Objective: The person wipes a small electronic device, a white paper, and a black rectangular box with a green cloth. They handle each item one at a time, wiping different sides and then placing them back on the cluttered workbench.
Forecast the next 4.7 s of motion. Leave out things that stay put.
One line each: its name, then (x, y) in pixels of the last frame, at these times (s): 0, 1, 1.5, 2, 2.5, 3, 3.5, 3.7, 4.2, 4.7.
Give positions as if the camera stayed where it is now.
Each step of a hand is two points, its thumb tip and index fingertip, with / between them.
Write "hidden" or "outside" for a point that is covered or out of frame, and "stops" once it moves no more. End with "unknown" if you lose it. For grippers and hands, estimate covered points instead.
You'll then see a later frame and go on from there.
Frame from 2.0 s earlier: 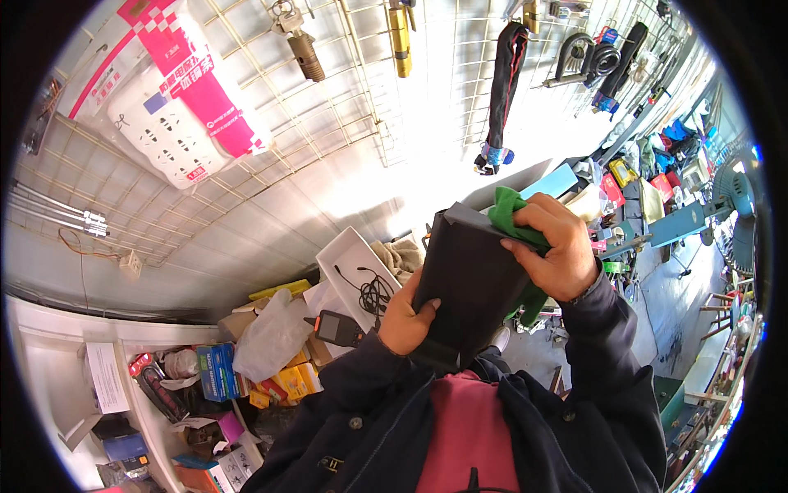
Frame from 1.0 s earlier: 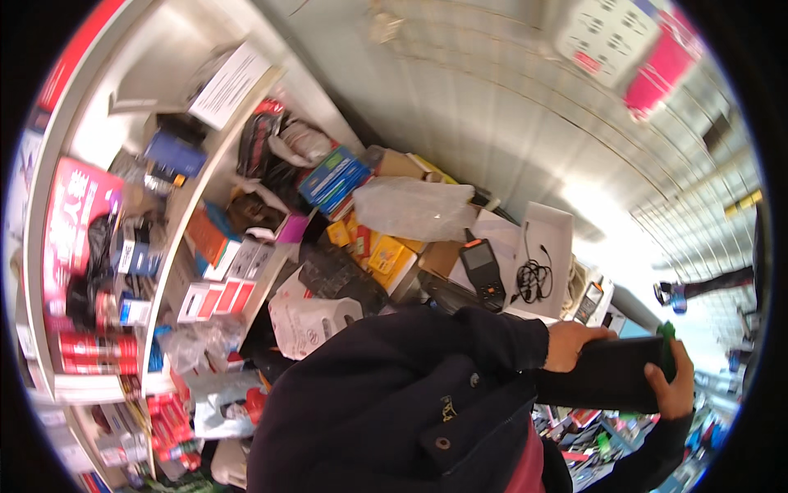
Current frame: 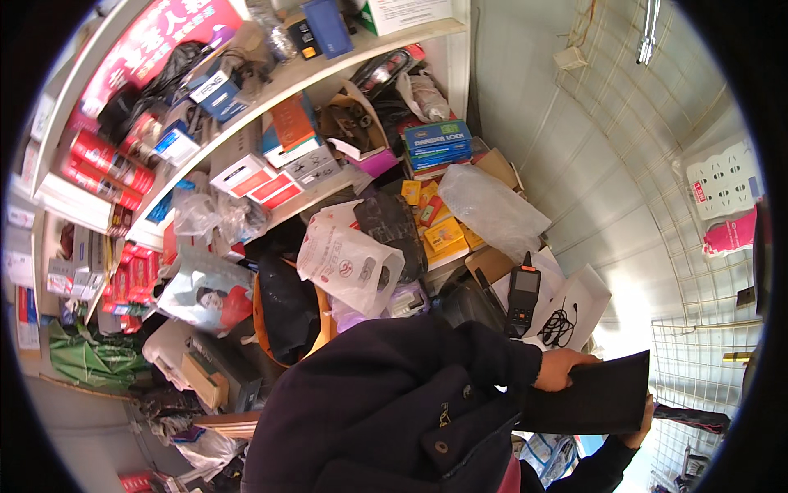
black rectangular box tray: (591, 397) (579, 376) (542, 342) (516, 391) (515, 379) (523, 331) (547, 346) (554, 353) (578, 369) (584, 381)
green cloth: hidden hidden (533, 447) (562, 447) (553, 419) (532, 438) (566, 439) (571, 441) (537, 447) (531, 455)
left hand: (565, 385)/(600, 362) (560, 392)/(579, 353) (527, 365)/(541, 343) (520, 389)/(543, 407) (512, 384)/(534, 400) (506, 345)/(523, 343) (529, 370)/(541, 346) (536, 376)/(549, 346) (552, 366)/(568, 358) (549, 399)/(568, 375)
right hand: (648, 398)/(632, 387) (627, 398)/(594, 376) (568, 437)/(542, 417) (579, 441)/(563, 431) (534, 444)/(539, 432) (541, 436)/(534, 433) (550, 442)/(579, 432) (547, 444)/(578, 431) (553, 440)/(563, 422) (553, 448)/(567, 425)

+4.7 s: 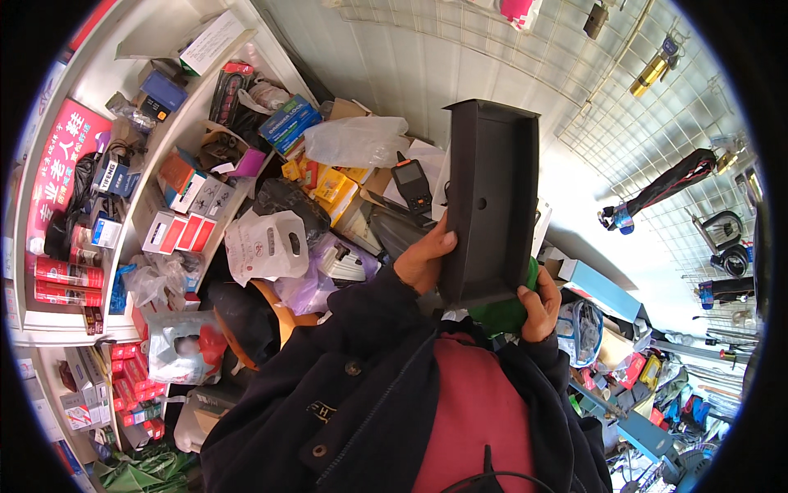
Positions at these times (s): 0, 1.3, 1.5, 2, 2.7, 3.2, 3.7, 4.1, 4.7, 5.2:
black rectangular box tray: (490, 203) (417, 213) (407, 193) (379, 207) (500, 202) (546, 247) (554, 274) (560, 279) (573, 297) (563, 277)
green cloth: (505, 311) (440, 182) (420, 222) (507, 277) (483, 304) (488, 319) (484, 331) (488, 335) (499, 348) (501, 343)
black coiled cable: (465, 188) (465, 188) (465, 188) (465, 188) (465, 188) (465, 188) (458, 206) (457, 199) (529, 195) (525, 233)
left hand: (449, 231)/(472, 210) (407, 242)/(432, 228) (385, 227)/(420, 213) (347, 221)/(375, 202) (478, 203)/(502, 210) (463, 200)/(482, 191) (443, 198)/(475, 204) (444, 199)/(465, 195) (513, 190)/(533, 186) (511, 227)/(537, 233)
right hand: (522, 290)/(520, 261) (442, 215)/(439, 196) (422, 258)/(413, 238) (499, 267)/(505, 248) (501, 273)/(506, 253) (529, 311)/(534, 292) (525, 335)/(533, 316) (529, 339)/(536, 322) (539, 353)/(548, 335) (537, 338)/(546, 318)

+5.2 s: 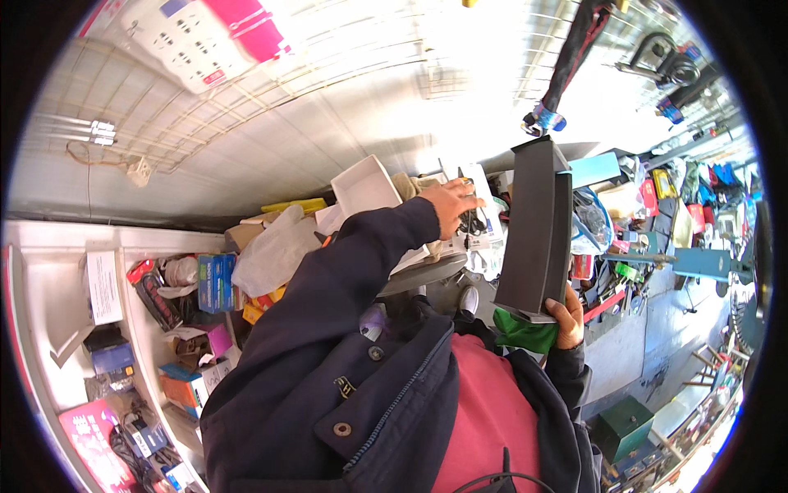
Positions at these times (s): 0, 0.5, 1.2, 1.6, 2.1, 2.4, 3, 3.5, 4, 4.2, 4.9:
black rectangular box tray: (536, 229) (394, 195) (384, 215) (383, 211) (376, 207) (377, 206) (379, 204) stops
green cloth: (523, 332) (460, 265) (456, 258) (452, 253) (440, 252) (440, 254) (440, 253) (436, 252) (439, 254) (441, 259) (441, 262)
black coiled cable: (472, 214) (434, 201) stops
left hand: (455, 216)/(482, 201) (331, 237)/(329, 222) (392, 278)/(380, 247) (387, 267)/(375, 254) (378, 255)/(367, 248) (379, 261)/(368, 247) (371, 258)/(361, 248) (377, 261)/(364, 232) (379, 262)/(369, 236) (382, 263)/(377, 251) (380, 264)/(375, 257)
right hand: (551, 303)/(547, 276) (448, 232)/(440, 216) (434, 251)/(447, 232) (430, 247)/(446, 229) (421, 233)/(436, 228) (424, 231)/(436, 224) (427, 246)/(436, 222) (423, 243)/(434, 223) (428, 245)/(437, 226) (428, 248)/(437, 230) (431, 250)/(437, 235)

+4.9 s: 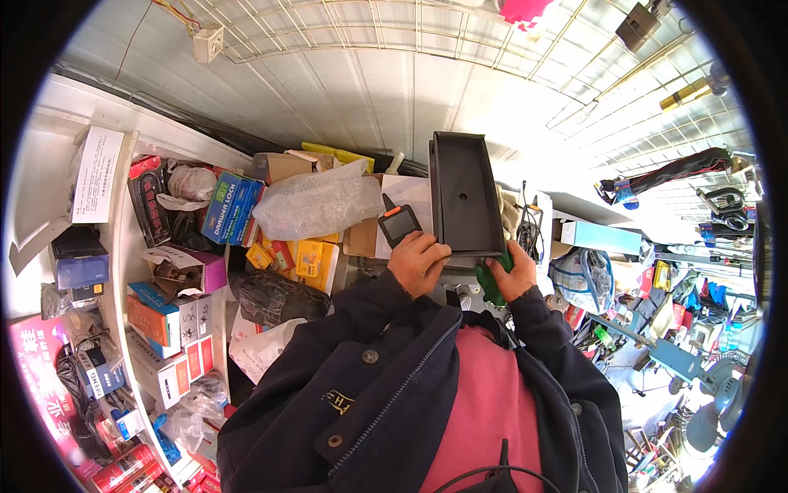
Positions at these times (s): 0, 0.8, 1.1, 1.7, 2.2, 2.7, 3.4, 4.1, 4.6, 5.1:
green cloth: (492, 276) (491, 272) (491, 269) (491, 268) (523, 284) (533, 240) (504, 218) stops
left hand: (445, 259)/(447, 251) (444, 251)/(447, 241) (442, 247)/(443, 237) (436, 255)/(452, 225) (436, 253)/(440, 240) (437, 251)/(439, 242) (431, 223)/(429, 202) (438, 149)/(440, 134) stops
right hand: (490, 261)/(499, 250) (487, 255)/(499, 248) (486, 253)/(497, 248) (481, 251)/(495, 248) (536, 247)/(538, 249) (541, 215)/(547, 214) (490, 220)/(495, 210) (503, 219)/(505, 208) (492, 254)/(490, 212) (489, 254)/(485, 242)

